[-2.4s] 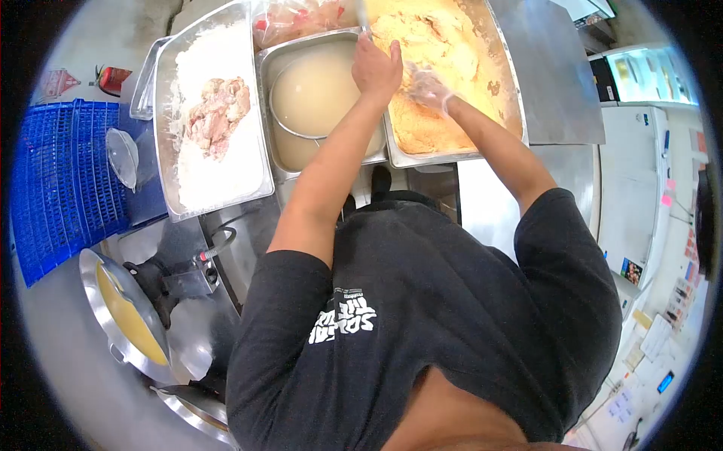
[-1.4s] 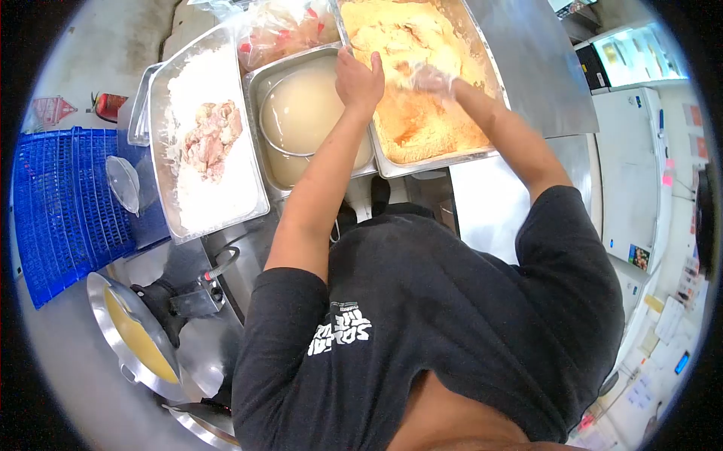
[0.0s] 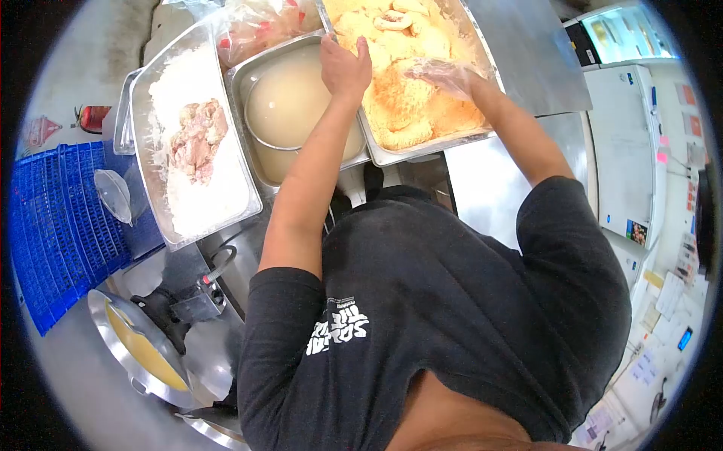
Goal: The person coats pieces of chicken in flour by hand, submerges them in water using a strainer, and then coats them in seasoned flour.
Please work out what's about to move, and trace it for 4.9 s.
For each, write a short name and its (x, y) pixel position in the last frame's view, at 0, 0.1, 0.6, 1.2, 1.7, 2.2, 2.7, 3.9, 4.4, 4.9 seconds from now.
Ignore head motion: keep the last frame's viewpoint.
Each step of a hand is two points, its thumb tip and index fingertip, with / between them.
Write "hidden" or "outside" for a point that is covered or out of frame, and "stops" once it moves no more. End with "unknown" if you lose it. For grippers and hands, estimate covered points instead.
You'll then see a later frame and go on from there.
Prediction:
left hand: (363, 42)/(328, 38) (364, 42)/(328, 37) (363, 43)/(327, 39) (361, 44)/(328, 38) (346, 54)/(327, 38) stops
right hand: (413, 81)/(404, 67) (408, 80)/(405, 74) (399, 71)/(414, 75) (406, 85)/(406, 79) (408, 72)/(413, 74) (422, 87)/(419, 78) (436, 95)/(433, 83) (406, 95)/(407, 80) (404, 78)/(397, 80) (410, 66)/(406, 62)

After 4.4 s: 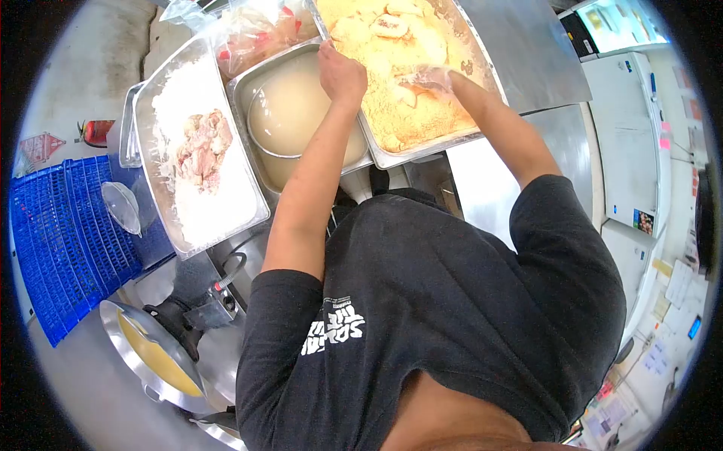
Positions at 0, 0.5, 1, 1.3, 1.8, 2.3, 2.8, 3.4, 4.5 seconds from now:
flour-coated chicken piece: (416, 88) (409, 82) (407, 80) (406, 75) (406, 78) (410, 72) (418, 70) (426, 61) (414, 82)
right hand: (403, 80)/(396, 82) (408, 68)/(404, 64) (395, 70)/(404, 73) (395, 67)/(405, 70) (402, 77)/(400, 69) (409, 65)/(411, 61) (413, 45)/(426, 33) (432, 53)/(428, 54) (418, 48)/(416, 44)

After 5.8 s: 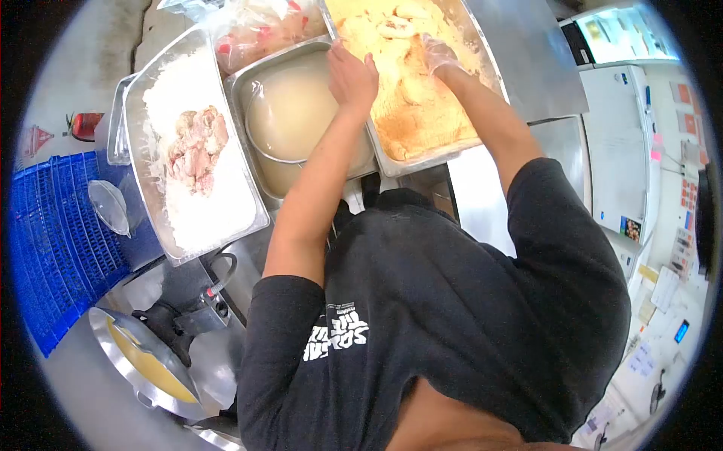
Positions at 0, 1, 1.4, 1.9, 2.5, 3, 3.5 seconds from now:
curled flour-coated chicken piece: (398, 28) (390, 31) (383, 59) hidden hidden hidden hidden
left hand: (372, 55)/(340, 45) (363, 46)/(341, 42) (362, 49)/(340, 43) (362, 48)/(342, 43) (361, 48)/(339, 43) (359, 49)/(338, 43) (355, 46)/(334, 41)
right hand: (428, 51)/(428, 40) (391, 40)/(384, 26) (387, 69)/(381, 66) (397, 134)/(384, 111) (382, 61)/(380, 61) (367, 50)/(374, 51) (364, 48)/(375, 46)

